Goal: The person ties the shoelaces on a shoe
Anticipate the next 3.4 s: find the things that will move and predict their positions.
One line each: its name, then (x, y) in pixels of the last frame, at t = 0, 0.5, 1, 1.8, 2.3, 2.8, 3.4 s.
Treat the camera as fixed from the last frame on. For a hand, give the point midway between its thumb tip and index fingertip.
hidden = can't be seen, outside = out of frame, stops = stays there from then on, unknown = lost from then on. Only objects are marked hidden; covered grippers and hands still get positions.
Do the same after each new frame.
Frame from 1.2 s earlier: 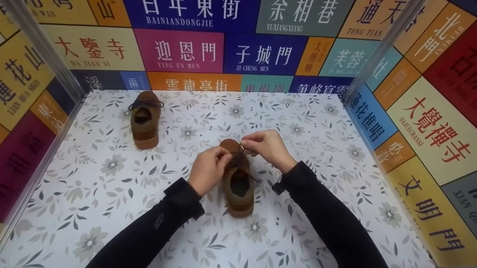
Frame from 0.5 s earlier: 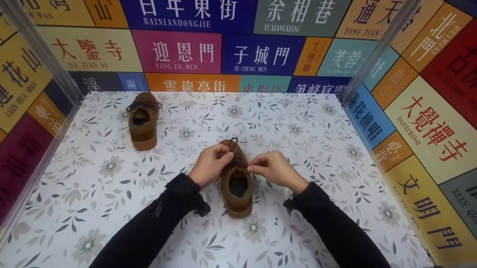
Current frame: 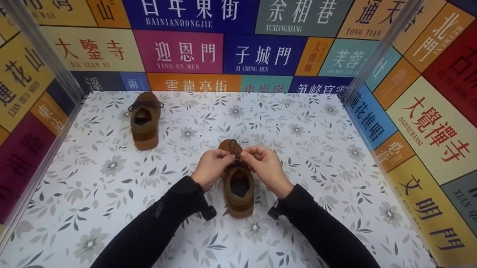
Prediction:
left hand: (239, 154) (239, 153) (239, 153) (228, 157) (227, 165) (235, 171) unknown
right hand: (246, 151) (244, 152) (242, 151) (252, 149) (261, 154) (267, 155) unknown

